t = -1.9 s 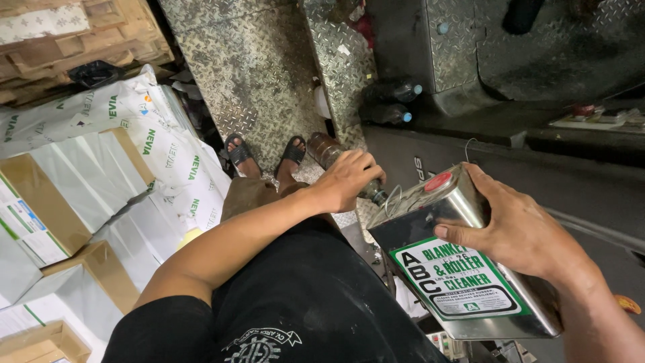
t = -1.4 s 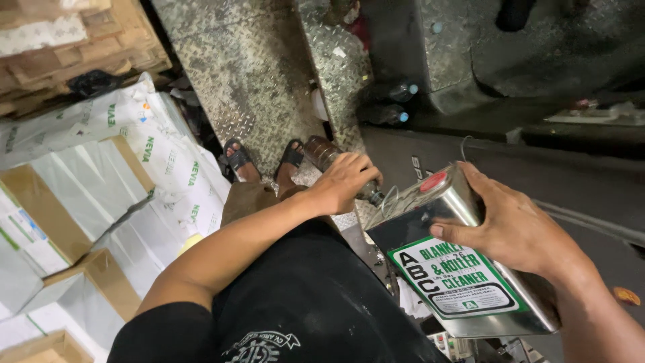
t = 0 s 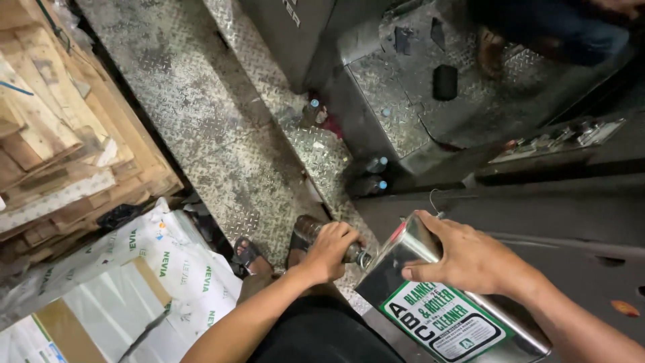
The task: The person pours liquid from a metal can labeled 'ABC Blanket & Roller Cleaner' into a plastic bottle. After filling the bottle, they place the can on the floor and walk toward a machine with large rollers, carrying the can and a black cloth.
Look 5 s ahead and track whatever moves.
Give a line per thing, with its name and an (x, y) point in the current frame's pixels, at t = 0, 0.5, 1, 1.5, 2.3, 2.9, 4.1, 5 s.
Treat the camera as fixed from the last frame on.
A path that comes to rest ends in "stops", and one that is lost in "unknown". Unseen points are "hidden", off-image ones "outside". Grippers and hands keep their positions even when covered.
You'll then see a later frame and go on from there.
metal ABC cleaner can with red cap: (441, 294) (441, 295) (442, 294) (435, 288) (429, 286) (431, 292) stops

